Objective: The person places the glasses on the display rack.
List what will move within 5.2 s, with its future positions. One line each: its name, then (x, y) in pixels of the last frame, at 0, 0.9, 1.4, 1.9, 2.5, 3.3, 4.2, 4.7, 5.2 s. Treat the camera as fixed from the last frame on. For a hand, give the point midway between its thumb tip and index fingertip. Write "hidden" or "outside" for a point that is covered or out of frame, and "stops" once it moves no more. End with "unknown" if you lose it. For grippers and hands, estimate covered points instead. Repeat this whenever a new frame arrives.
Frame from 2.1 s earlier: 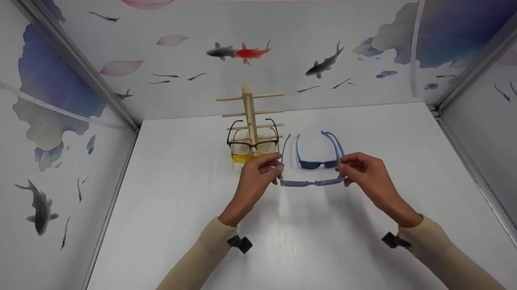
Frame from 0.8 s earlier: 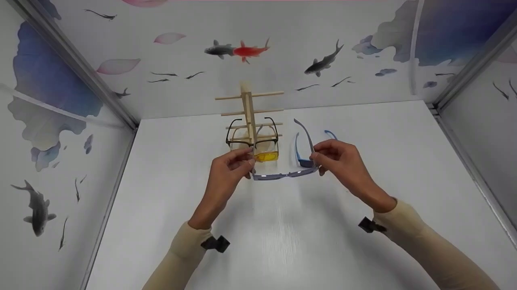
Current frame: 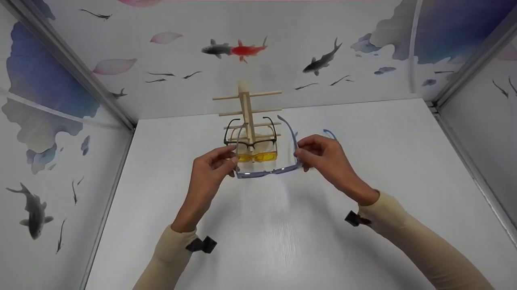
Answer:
gray-purple sunglasses: (268, 172) (257, 161) (255, 155) (254, 147) (252, 142) (248, 136) (250, 130) stops
left hand: (241, 154) (230, 145) (228, 140) (228, 134) (227, 129) (224, 124) (227, 119) stops
right hand: (299, 151) (288, 142) (285, 136) (282, 130) (282, 126) (277, 121) stops

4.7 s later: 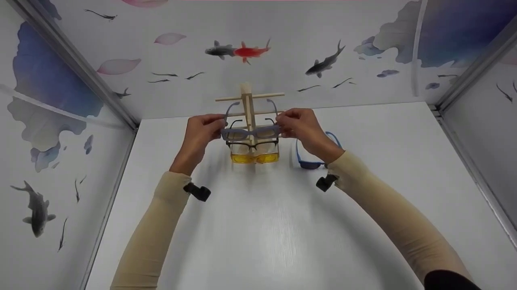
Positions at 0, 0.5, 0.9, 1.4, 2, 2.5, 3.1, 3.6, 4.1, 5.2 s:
left hand: (229, 121) (230, 121) (220, 128) (218, 143) (224, 161) (240, 172) (259, 174) (273, 174) (286, 172) (303, 164)
right hand: (280, 119) (281, 121) (294, 124) (308, 132) (323, 145) (334, 154) (343, 159) (349, 160) (352, 160) (348, 158)

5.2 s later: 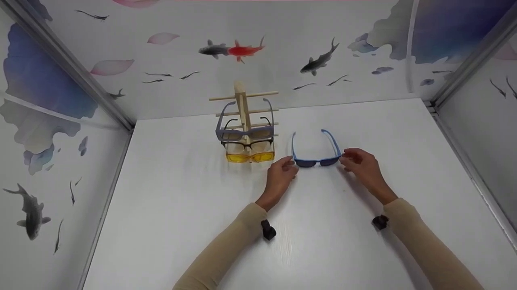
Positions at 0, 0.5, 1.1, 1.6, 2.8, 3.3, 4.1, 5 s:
left hand: (299, 162) (298, 158) (299, 156) (299, 156) (298, 156) (298, 157) (297, 154) (292, 147)
right hand: (343, 156) (343, 154) (342, 152) (344, 154) (346, 159) (348, 158) (349, 155) (350, 147)

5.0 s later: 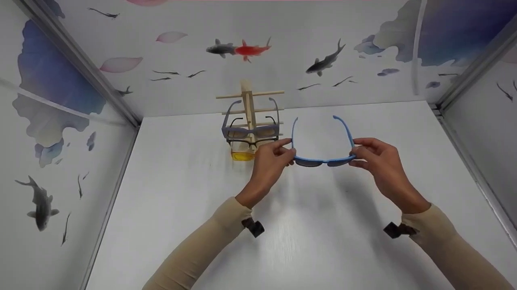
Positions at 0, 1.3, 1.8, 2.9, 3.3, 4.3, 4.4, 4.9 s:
blue sunglasses: (324, 161) (320, 145) (320, 135) (298, 121) (289, 118) (264, 117) (261, 117) (251, 117)
left hand: (297, 146) (291, 129) (290, 119) (266, 103) (257, 100) (233, 101) (231, 101) (222, 103)
right hand: (354, 147) (353, 131) (353, 121) (334, 106) (325, 103) (300, 101) (297, 101) (285, 102)

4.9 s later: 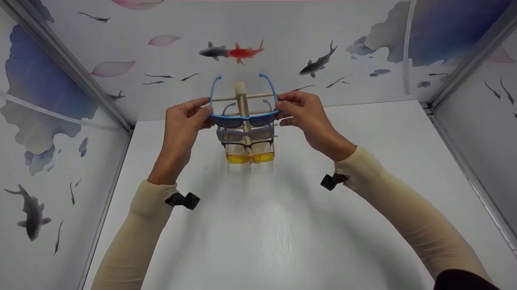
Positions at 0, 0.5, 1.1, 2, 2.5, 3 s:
left hand: (216, 105) (215, 105) (217, 106) (219, 107) (211, 112) (215, 131)
right hand: (279, 104) (275, 103) (276, 104) (276, 106) (291, 110) (320, 123)

